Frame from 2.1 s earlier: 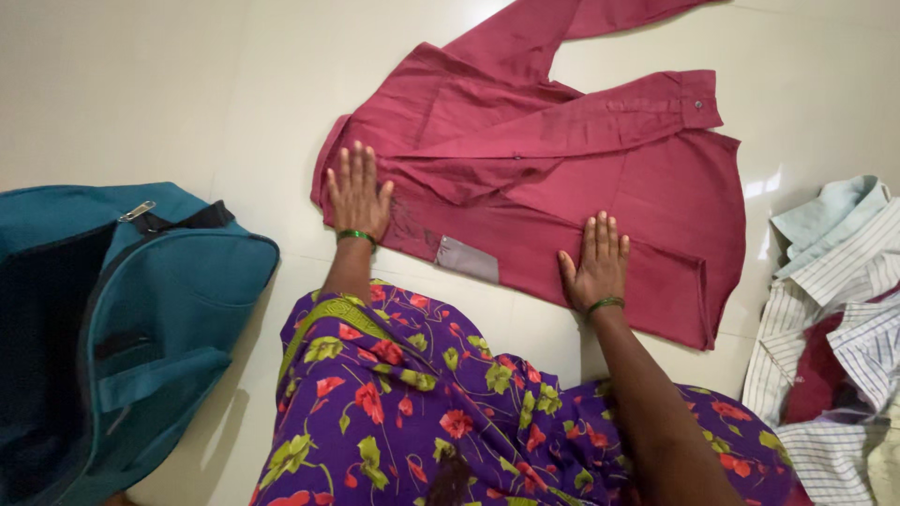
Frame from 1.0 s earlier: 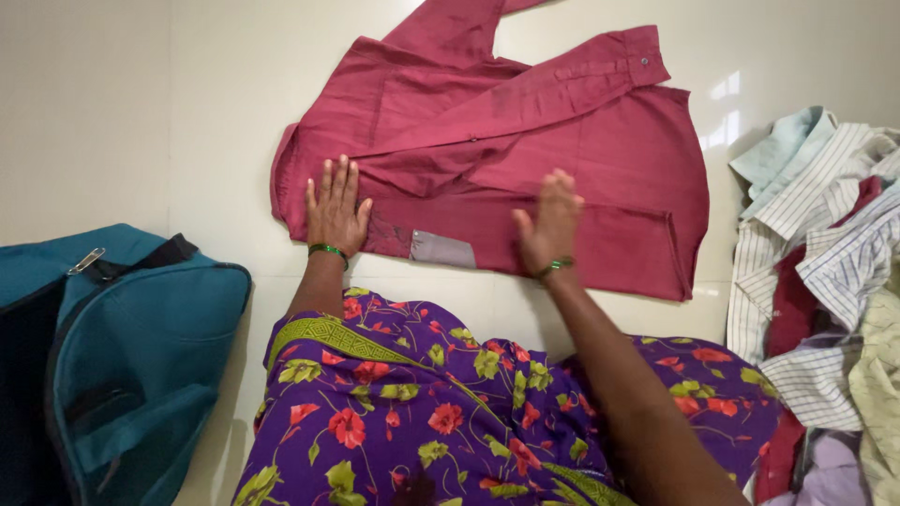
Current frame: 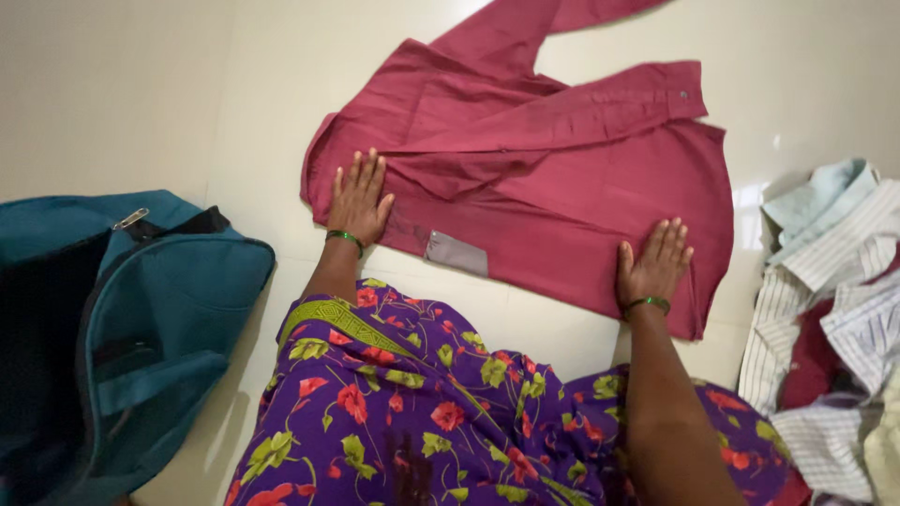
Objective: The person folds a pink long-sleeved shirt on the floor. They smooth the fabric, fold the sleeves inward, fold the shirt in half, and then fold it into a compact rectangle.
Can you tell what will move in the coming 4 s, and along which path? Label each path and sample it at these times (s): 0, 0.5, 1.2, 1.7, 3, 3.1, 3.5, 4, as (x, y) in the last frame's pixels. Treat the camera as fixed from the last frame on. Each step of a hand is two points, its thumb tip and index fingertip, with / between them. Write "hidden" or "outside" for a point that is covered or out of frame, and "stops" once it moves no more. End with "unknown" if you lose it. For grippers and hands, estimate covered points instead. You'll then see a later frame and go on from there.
pink long-sleeved shirt: (517, 177) (523, 184) (524, 174) (535, 156) (536, 120) (532, 115) (540, 108) (553, 135)
left hand: (390, 197)/(379, 158) (374, 185)/(364, 149) (398, 194)/(384, 156) (394, 171)/(379, 136) (439, 53)/(438, 19) (434, 49)/(432, 15) (460, 116)/(456, 81) (432, 167)/(424, 128)
right hand: (625, 242)/(668, 220) (625, 244)/(667, 224) (594, 245)/(625, 215) (643, 220)/(676, 189) (677, 79)/(719, 62) (671, 77)/(714, 58) (562, 126)/(593, 87) (621, 206)/(652, 175)

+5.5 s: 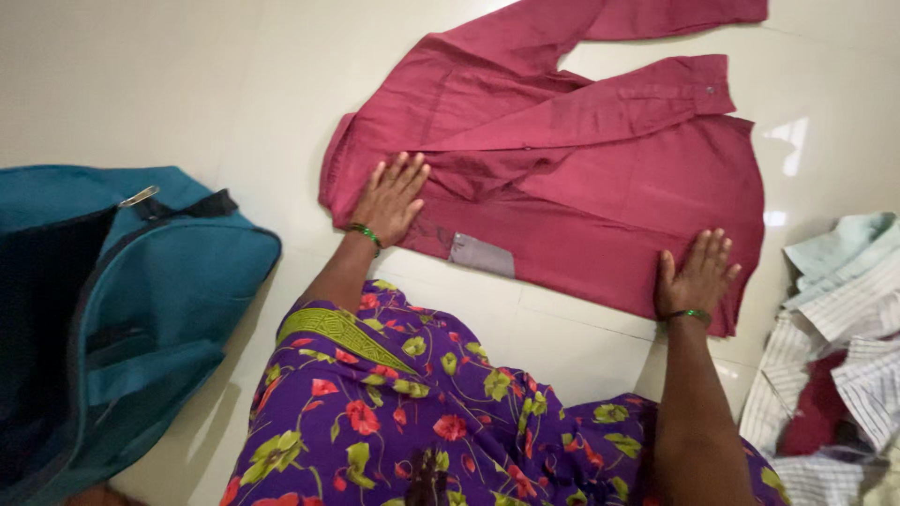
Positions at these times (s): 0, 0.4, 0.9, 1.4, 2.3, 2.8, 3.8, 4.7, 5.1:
pink long-sleeved shirt: (546, 174) (535, 172) (537, 163) (542, 165) (556, 169) (541, 177) (549, 194) stops
left hand: (422, 201)/(427, 166) (408, 194)/(412, 157) (406, 192)/(409, 154) (407, 188)/(410, 152) (406, 193)/(420, 171) (401, 204)/(412, 177) (398, 221)/(399, 217) (390, 214)/(390, 206) (391, 218)/(386, 205)
right hand: (665, 248)/(710, 227) (671, 249)/(716, 238) (416, 230)/(436, 182) (661, 246)/(700, 223) (729, 89)/(728, 97) (809, 61)/(794, 48) (783, 264)/(762, 254) (751, 319)/(730, 312) (733, 324)/(715, 322)

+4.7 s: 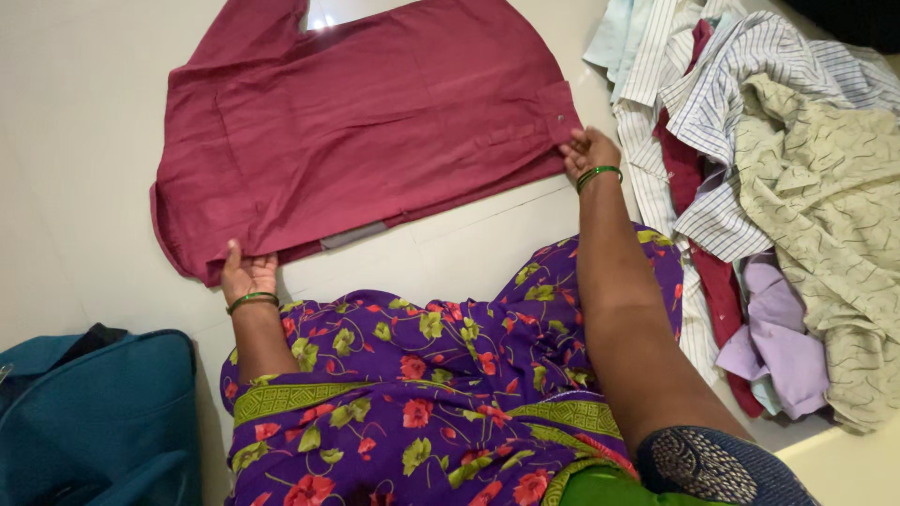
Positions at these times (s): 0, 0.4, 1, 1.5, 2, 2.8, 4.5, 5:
pink long-sleeved shirt: (366, 124) (362, 125) (347, 141) (345, 135) (333, 128) (323, 133) (361, 131) (351, 134)
left hand: (239, 241)/(236, 234) (245, 244)/(233, 236) (216, 261)/(184, 269) (343, 211)/(326, 176) (308, 196)/(289, 162) (249, 213)/(224, 180) (220, 227)/(214, 221) (256, 266)/(257, 255)
right hand: (591, 126)/(575, 131) (583, 140)/(570, 147) (556, 137)/(565, 133) (430, 181)/(430, 140) (428, 180)/(429, 141) (425, 185)/(425, 143) outside (565, 135)/(564, 129)

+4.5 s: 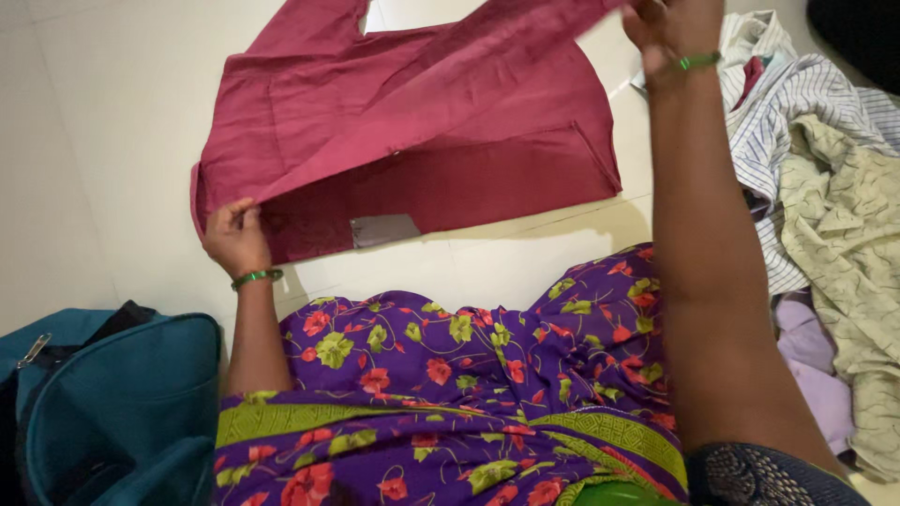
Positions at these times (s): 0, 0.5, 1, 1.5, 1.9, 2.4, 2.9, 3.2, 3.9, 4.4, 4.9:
pink long-sleeved shirt: (405, 129) (390, 132) (390, 138) (380, 133) (375, 129) (373, 129) (371, 131) (368, 130) (360, 129) (363, 125) (361, 120)
left hand: (255, 210)/(251, 203) (284, 252)/(286, 241) (290, 251)/(291, 242) (279, 238)/(277, 230) (249, 215)/(240, 216) (279, 198)/(247, 172) (374, 181)/(364, 150) (353, 174)/(342, 142) (349, 202)/(328, 154) (350, 201)/(326, 153) (414, 158)/(412, 140)
right hand: outside (600, 153)/(599, 147) (608, 150)/(603, 148) (589, 145)/(604, 125) (493, 172)/(510, 130) (495, 172)/(513, 130) (495, 175)/(512, 131) (493, 177)/(513, 131) (349, 194)/(349, 150) (497, 141)/(519, 100) (497, 143)/(515, 117)

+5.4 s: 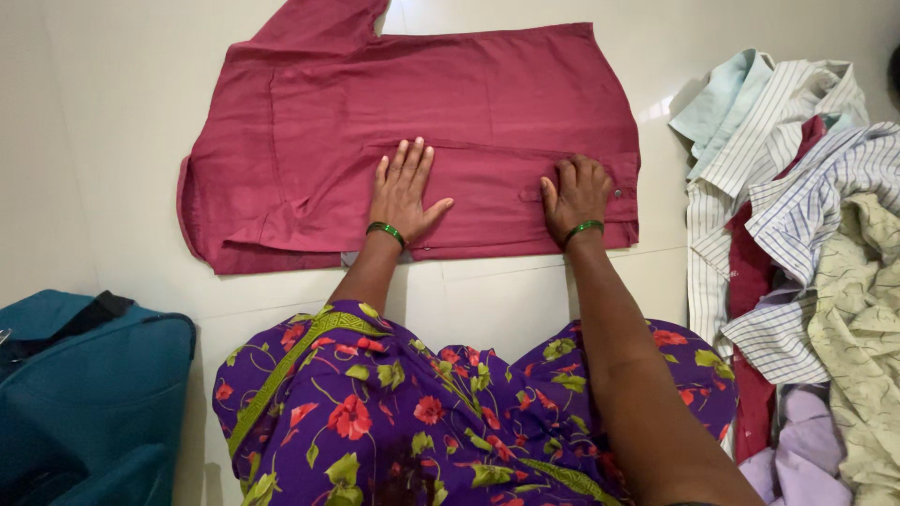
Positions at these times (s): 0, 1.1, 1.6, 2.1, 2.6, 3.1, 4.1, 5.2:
left hand: (451, 202)/(428, 147) (452, 201)/(427, 145) (453, 202)/(428, 146) (452, 202)/(428, 146) (453, 200)/(429, 145) (539, 207)/(534, 166) (390, 180)/(371, 137) (388, 185)/(369, 141)
right hand: (543, 181)/(560, 164) (481, 193)/(501, 152) (547, 176)/(571, 143) (535, 167)/(561, 133) (536, 168)/(562, 134) (542, 167)/(565, 134) (540, 168)/(566, 133) (481, 190)/(488, 152)

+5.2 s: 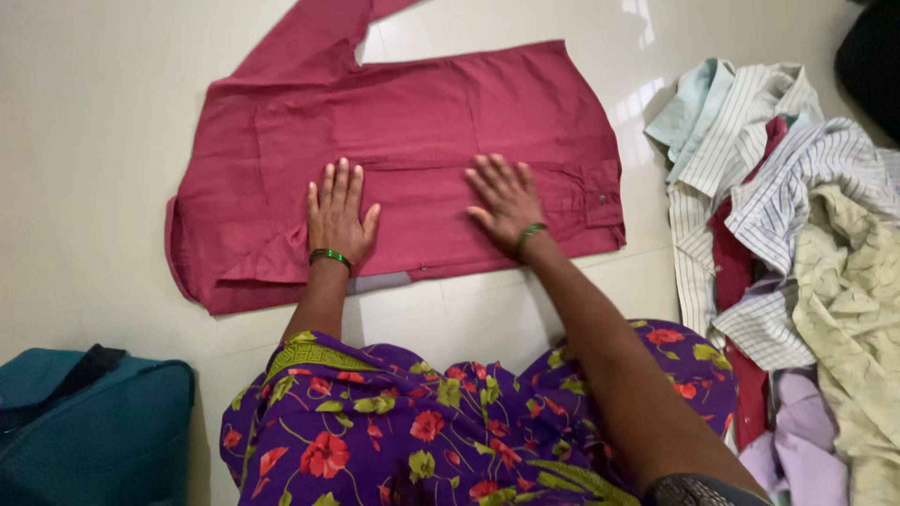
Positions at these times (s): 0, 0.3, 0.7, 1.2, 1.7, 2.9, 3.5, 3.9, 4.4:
pink long-sleeved shirt: (397, 169) (396, 176) (391, 200) (398, 217) (410, 220) (383, 177) (392, 177) (384, 182) (393, 178)
left hand: (377, 208)/(356, 167) (379, 212)/(357, 171) (377, 235)/(360, 197) (370, 315)/(356, 289) (336, 281)/(340, 273) (254, 143)/(241, 108) (220, 135)/(191, 103) (289, 147)/(266, 105) (258, 145)/(234, 108)
right hand: (469, 209)/(474, 171) (570, 186)/(585, 155) (545, 209)/(560, 185) (500, 293)/(513, 274) (495, 269)/(507, 265) (533, 101)/(552, 63) (538, 91)/(566, 59) (344, 184)/(341, 131) (564, 89)/(588, 57)

